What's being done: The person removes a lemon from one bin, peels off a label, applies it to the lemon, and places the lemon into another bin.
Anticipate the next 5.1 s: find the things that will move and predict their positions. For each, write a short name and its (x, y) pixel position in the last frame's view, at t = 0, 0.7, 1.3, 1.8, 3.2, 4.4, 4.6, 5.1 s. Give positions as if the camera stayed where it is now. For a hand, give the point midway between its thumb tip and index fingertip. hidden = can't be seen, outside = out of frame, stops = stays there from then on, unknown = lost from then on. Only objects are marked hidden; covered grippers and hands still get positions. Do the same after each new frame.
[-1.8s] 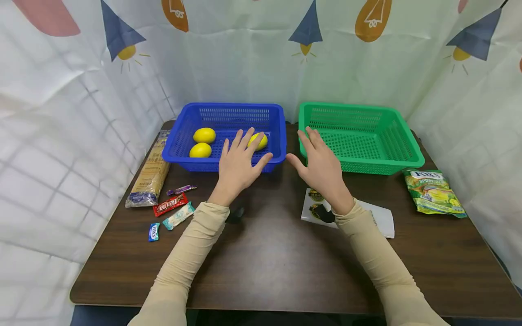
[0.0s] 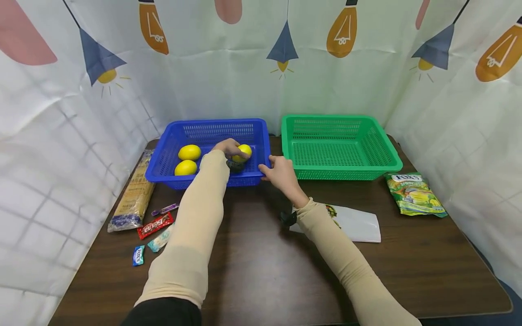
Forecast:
yellow lemon: (243, 152) (247, 132) (264, 191) (270, 201) (267, 205) (270, 209) (271, 210) (273, 206)
white sticker sheet: (341, 223) (341, 223) (341, 223) (341, 223) (322, 217) (322, 219) stops
left hand: (237, 154) (241, 130) (259, 192) (267, 203) (267, 207) (270, 211) (272, 211) (273, 207)
right hand: (252, 164) (265, 164) (293, 199) (295, 203) (296, 206) (296, 202) stops

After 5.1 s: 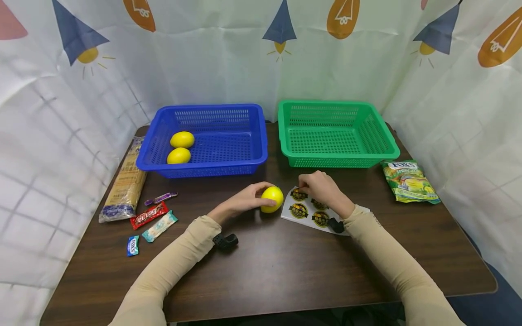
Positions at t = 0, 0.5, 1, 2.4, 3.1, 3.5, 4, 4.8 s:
yellow lemon: (272, 198) (269, 188) (271, 189) (271, 189) (270, 185) (268, 190) (272, 189) (268, 191)
round black and gold label: (299, 194) (298, 194) (299, 194) (319, 199) (306, 189) (288, 188) (276, 181) (275, 186)
white sticker sheet: (325, 213) (325, 212) (324, 213) (330, 216) (332, 222) stops
left hand: (269, 197) (266, 184) (287, 185) (287, 189) (272, 180) (266, 192) (271, 188) (271, 188)
right hand: (293, 192) (291, 191) (292, 192) (306, 195) (303, 189) (285, 183) (270, 176) (265, 181)

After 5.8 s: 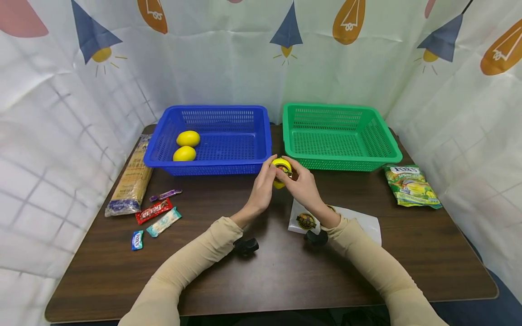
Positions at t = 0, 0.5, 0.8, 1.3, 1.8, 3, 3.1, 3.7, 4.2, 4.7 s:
yellow lemon: (281, 172) (282, 171) (281, 171) (281, 171) (280, 177) (279, 180) (279, 180) (279, 181) (281, 183) (283, 186)
round black and gold label: (282, 170) (283, 170) (282, 173) (281, 172) (282, 179) (281, 181) (281, 180) (280, 179) (282, 182) (284, 185)
left hand: (268, 160) (270, 160) (269, 159) (267, 159) (270, 165) (272, 169) (271, 168) (269, 165) (272, 170) (274, 171)
right hand: (270, 163) (276, 159) (278, 157) (279, 157) (276, 161) (273, 165) (274, 163) (271, 169) (272, 176) (273, 181)

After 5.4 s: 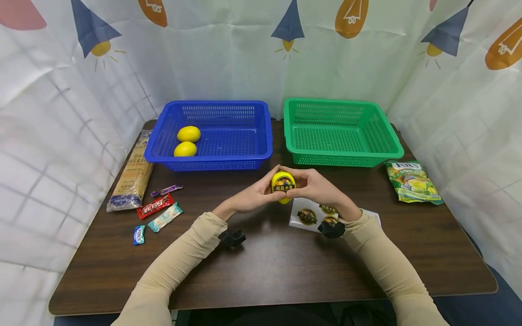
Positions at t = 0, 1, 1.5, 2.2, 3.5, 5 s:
right hand: (274, 181) (278, 176) (273, 171) (272, 171) (276, 170) (278, 171)

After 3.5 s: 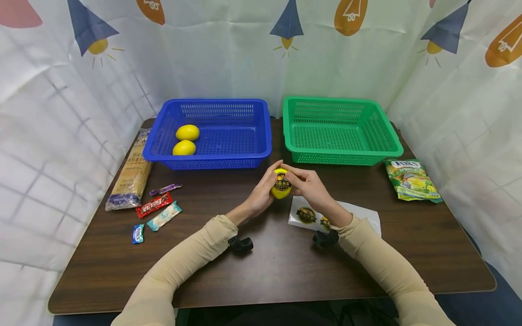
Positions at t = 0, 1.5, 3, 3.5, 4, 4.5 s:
yellow lemon: (281, 184) (281, 185) (323, 98) (320, 117) (316, 131) (316, 130)
round black and gold label: (282, 182) (282, 183) (327, 91) (320, 110) (315, 127) (315, 127)
left hand: (272, 166) (271, 167) (288, 151) stops
right hand: (275, 169) (277, 170) (311, 91) (309, 116) (305, 128) (305, 127)

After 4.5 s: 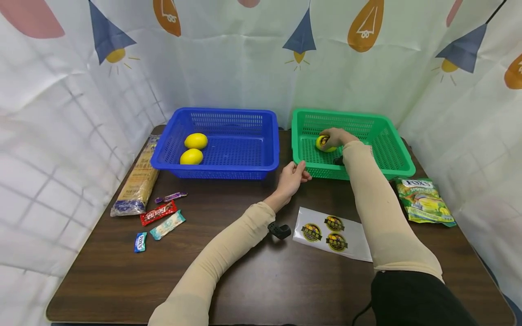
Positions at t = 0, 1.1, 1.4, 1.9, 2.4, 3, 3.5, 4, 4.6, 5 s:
yellow lemon: (192, 158) (192, 158) (192, 158) (192, 158) (192, 158) (192, 158) (196, 159) (209, 130) (283, 188) (286, 203)
left hand: (298, 166) (298, 167) (295, 173) (263, 170) (202, 120) (185, 141) (183, 154) (203, 121) (272, 175) (276, 194)
right hand: (314, 139) (317, 121) (329, 112) (314, 181) (273, 181) (259, 166) (260, 166) (272, 164) (304, 218) (305, 234)

